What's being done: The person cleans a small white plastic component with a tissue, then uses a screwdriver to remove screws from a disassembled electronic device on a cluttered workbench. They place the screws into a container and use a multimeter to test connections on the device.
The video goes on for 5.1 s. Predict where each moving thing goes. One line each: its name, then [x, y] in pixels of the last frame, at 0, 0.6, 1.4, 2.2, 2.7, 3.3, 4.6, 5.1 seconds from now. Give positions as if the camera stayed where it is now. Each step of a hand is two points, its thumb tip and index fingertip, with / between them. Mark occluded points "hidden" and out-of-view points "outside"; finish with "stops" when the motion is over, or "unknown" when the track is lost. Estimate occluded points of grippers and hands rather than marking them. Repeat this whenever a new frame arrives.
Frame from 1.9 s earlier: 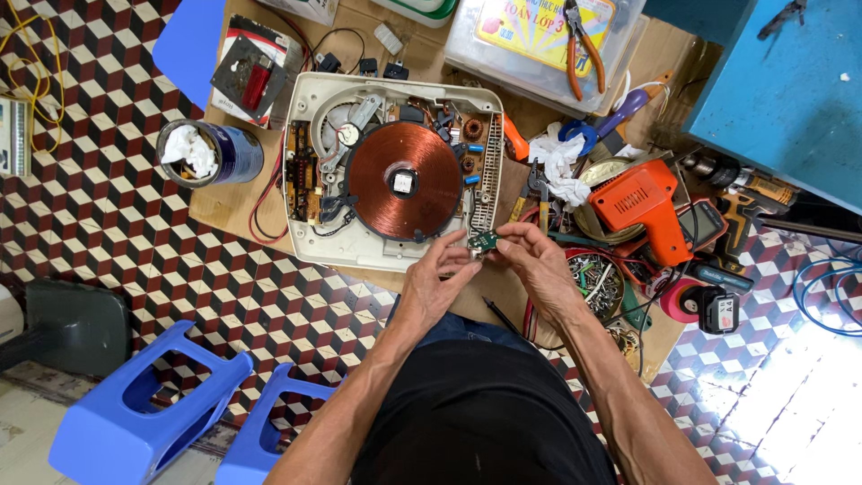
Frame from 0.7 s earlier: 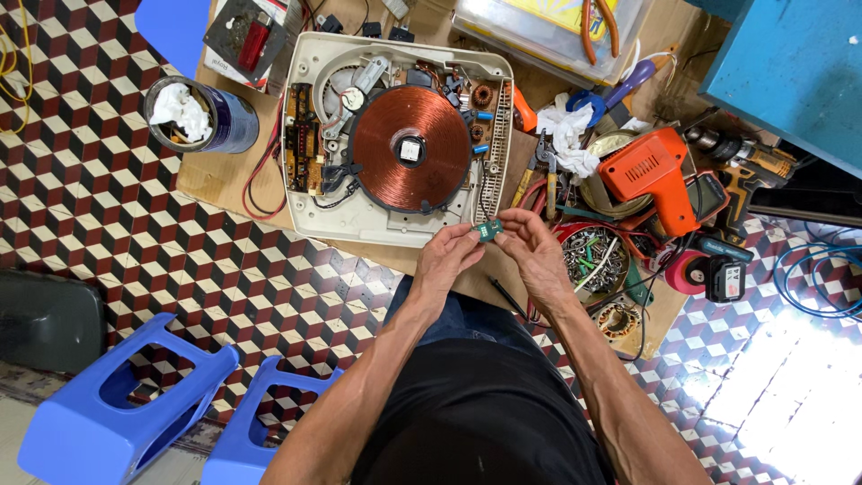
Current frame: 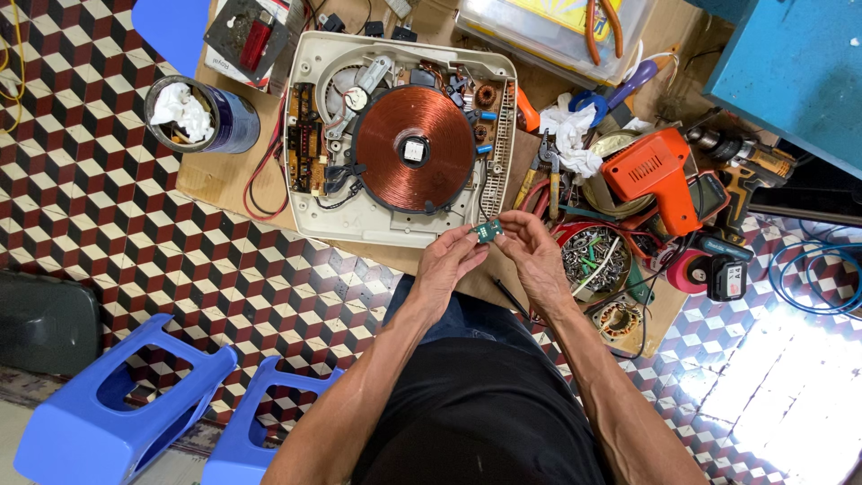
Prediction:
small green circuit board with white connector: [488, 232] [481, 230] [500, 218] [509, 224] [563, 213] [540, 203] stops
large crumpled white tissue: [571, 136] [571, 136] [571, 136] [571, 136] [571, 136] [592, 119] [485, 192] [652, 151]
left hand: [471, 237]/[478, 230] [489, 244]/[475, 227] [514, 267]/[508, 250] [515, 292]/[512, 263] [469, 293]/[470, 285] [444, 287]/[446, 278] [486, 174]/[489, 172] [749, 98]/[708, 110]
right hand: [497, 241]/[499, 219] [499, 236]/[499, 218] [523, 222]/[503, 208] [504, 236]/[510, 218] [544, 223]/[553, 193] [625, 123]/[618, 126] outside outside

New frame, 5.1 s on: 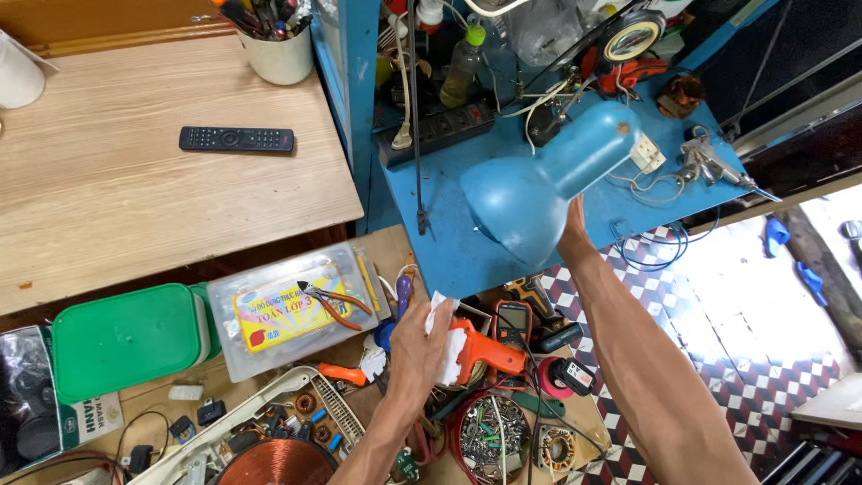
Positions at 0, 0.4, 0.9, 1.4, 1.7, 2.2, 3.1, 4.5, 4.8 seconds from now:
large crumpled white tissue: [447, 344] [469, 240] [442, 257] [425, 329] [423, 339] [395, 377] [436, 379] [421, 475] [400, 462]
blue desk lamp: [541, 189] [611, 233] [623, 257] [469, 229] [460, 217] stops
long thin black rod: [415, 121] [415, 121] [415, 121] [415, 121] [415, 121] [388, 92] [410, 108] stops
left hand: [447, 306]/[441, 316] [475, 238]/[467, 215] [459, 241]/[448, 240] [437, 279]/[431, 264] [429, 297]/[429, 286] [402, 312]/[390, 304] [476, 324]/[453, 316] [373, 467]/[370, 438] [374, 453]/[355, 432]
right hand: [523, 176]/[532, 171] [559, 183]/[565, 187] [535, 194]/[542, 193] [497, 206]/[497, 205] [511, 157]/[501, 148] [424, 162]/[421, 155] [560, 183]/[550, 191] [409, 362]/[399, 367] [396, 379]/[388, 382]

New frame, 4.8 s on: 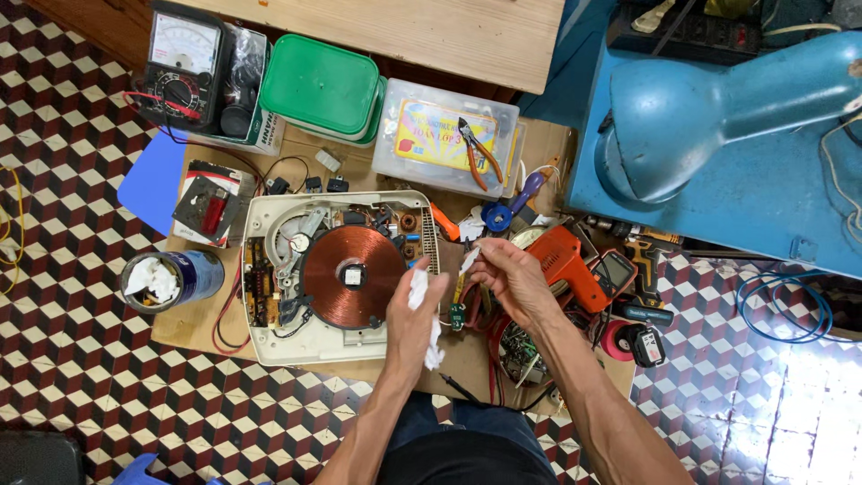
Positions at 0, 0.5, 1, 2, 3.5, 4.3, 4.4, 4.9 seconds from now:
large crumpled white tissue: [427, 321] [405, 287] [466, 321] [557, 290] [348, 318] [336, 338] [346, 337] [365, 331]
blue desk lamp: [700, 115] [700, 115] [656, 96] [635, 140] stops
small torn strip of tissue: [470, 259] [466, 222] stops
left hand: [440, 285]/[429, 265] [414, 246]/[417, 244] [480, 276]/[486, 289] [543, 301]/[551, 299] [352, 294]/[367, 290] [338, 305]/[356, 315] [351, 305]/[367, 315] [370, 311]/[380, 309]
right hand: [487, 246]/[476, 246] [475, 225]/[482, 206] [597, 186]/[625, 151] [569, 289]/[564, 281] [537, 354]/[531, 350] [475, 261]/[480, 261] [463, 247]/[471, 244] [484, 280]/[490, 281]

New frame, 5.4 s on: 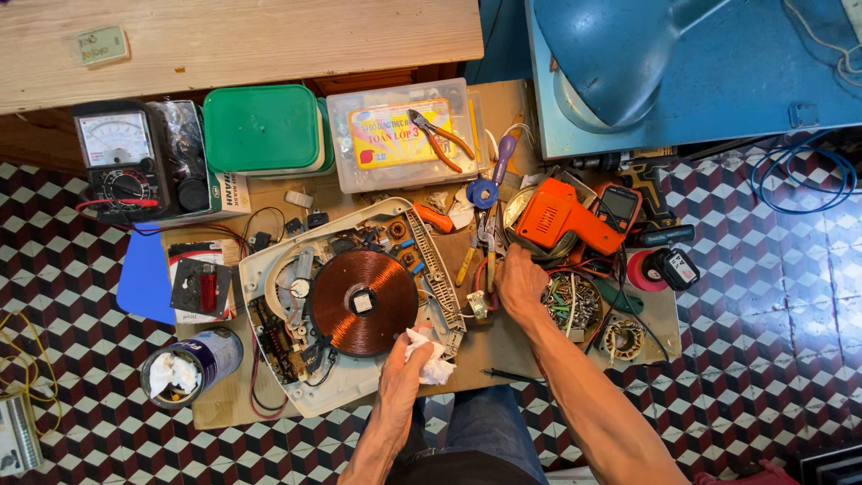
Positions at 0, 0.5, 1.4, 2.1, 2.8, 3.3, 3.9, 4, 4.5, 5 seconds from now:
large crumpled white tissue: [431, 360] [427, 364] [439, 360] [464, 374] [478, 355] [480, 352] [474, 348] [477, 359] [457, 327] [470, 333]
metal forceps: hidden [512, 257] [509, 273] [492, 383] [540, 379] [517, 331] [547, 335] [541, 340] [543, 350] [573, 334]
left hand: [426, 343]/[431, 325] [423, 351]/[429, 334] [441, 344]/[441, 318] [469, 330]/[500, 335] [469, 360]/[490, 316] [476, 361]/[490, 316] [472, 352]/[494, 326] [480, 359]/[504, 337] [452, 324]/[466, 293] [436, 320]/[449, 300]
right hand: [504, 258]/[515, 255] [508, 261]/[510, 264] [515, 294]/[521, 286] [489, 415]/[501, 361] [521, 379]/[530, 366] [491, 352]/[503, 349] [503, 348]/[509, 341] [501, 351]/[509, 343] [500, 371]/[505, 362] [527, 347]/[542, 341]

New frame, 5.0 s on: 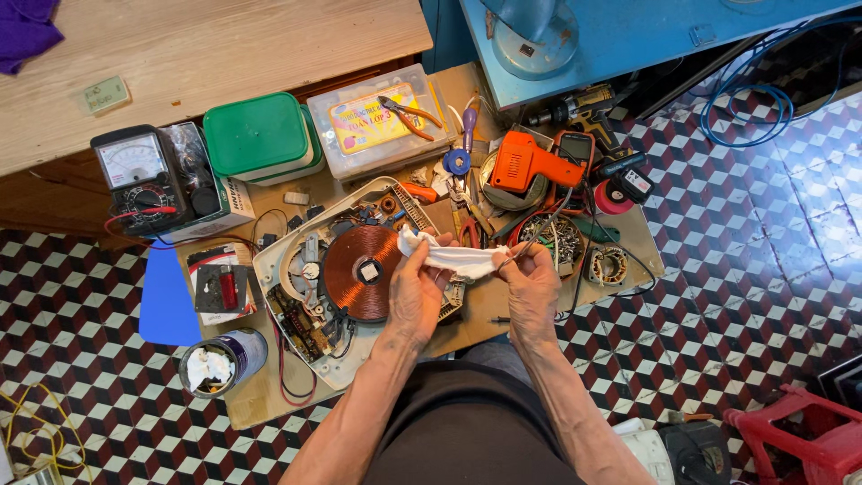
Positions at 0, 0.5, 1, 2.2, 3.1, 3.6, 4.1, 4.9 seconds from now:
large crumpled white tissue: [453, 256] [471, 246] [479, 254] [414, 188] [426, 178] stops
metal forceps: [536, 236] [570, 229] [568, 218] [566, 208] [541, 313] [468, 373] [472, 376] [470, 322]
small wad of white tissue: hidden hidden hidden hidden [488, 330] [450, 340] [455, 339] [451, 295]
left hand: [420, 242]/[430, 230] [442, 238]/[446, 225] [464, 252]/[470, 244] [413, 199]/[416, 197] [481, 330]/[486, 324] [448, 343]/[451, 329] [449, 346]/[454, 326] [420, 330]/[437, 328]
right hand: [501, 255]/[512, 250] [523, 247]/[536, 243] [529, 236]/[540, 233] [552, 230]/[547, 231] [530, 329]/[520, 325] [461, 413]/[482, 390] [469, 413]/[487, 405] [474, 348]/[485, 327]

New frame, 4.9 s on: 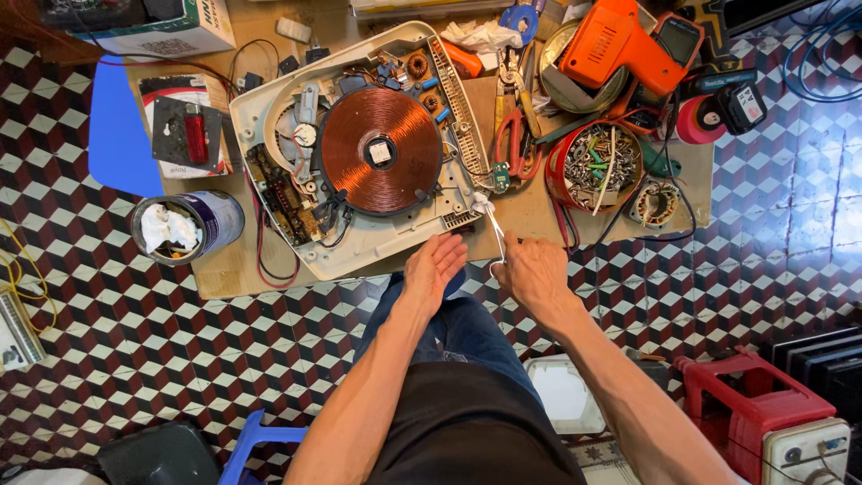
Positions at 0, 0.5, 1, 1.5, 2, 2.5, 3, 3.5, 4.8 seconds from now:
metal forceps: [497, 240] [485, 276] [501, 269] [590, 214] [587, 211] [587, 211] [587, 211] [587, 211] hidden
small wad of white tissue: [481, 203] [475, 239] [478, 219] [494, 240] [492, 275] [494, 282] [532, 269] [508, 290] [414, 284]
green utility knife: [656, 160] [656, 160] [656, 160] [656, 160] [656, 160] [694, 161] [740, 224] [581, 279] [498, 220]
left hand: [434, 234]/[451, 234] [463, 231]/[472, 230] [467, 207]/[471, 208] [489, 223]/[495, 232] [488, 262]/[483, 258] [491, 265]/[490, 257] [535, 237]/[549, 241] [532, 242]/[537, 258] [413, 256]/[428, 259]
right hand: [495, 268]/[513, 248] [482, 312]/[513, 285] [486, 309]/[521, 298] [594, 204]/[608, 194] [646, 185]/[653, 176] [691, 193]/[689, 157] [731, 246]/[707, 229] [576, 305]/[577, 268] [493, 231]/[487, 201]

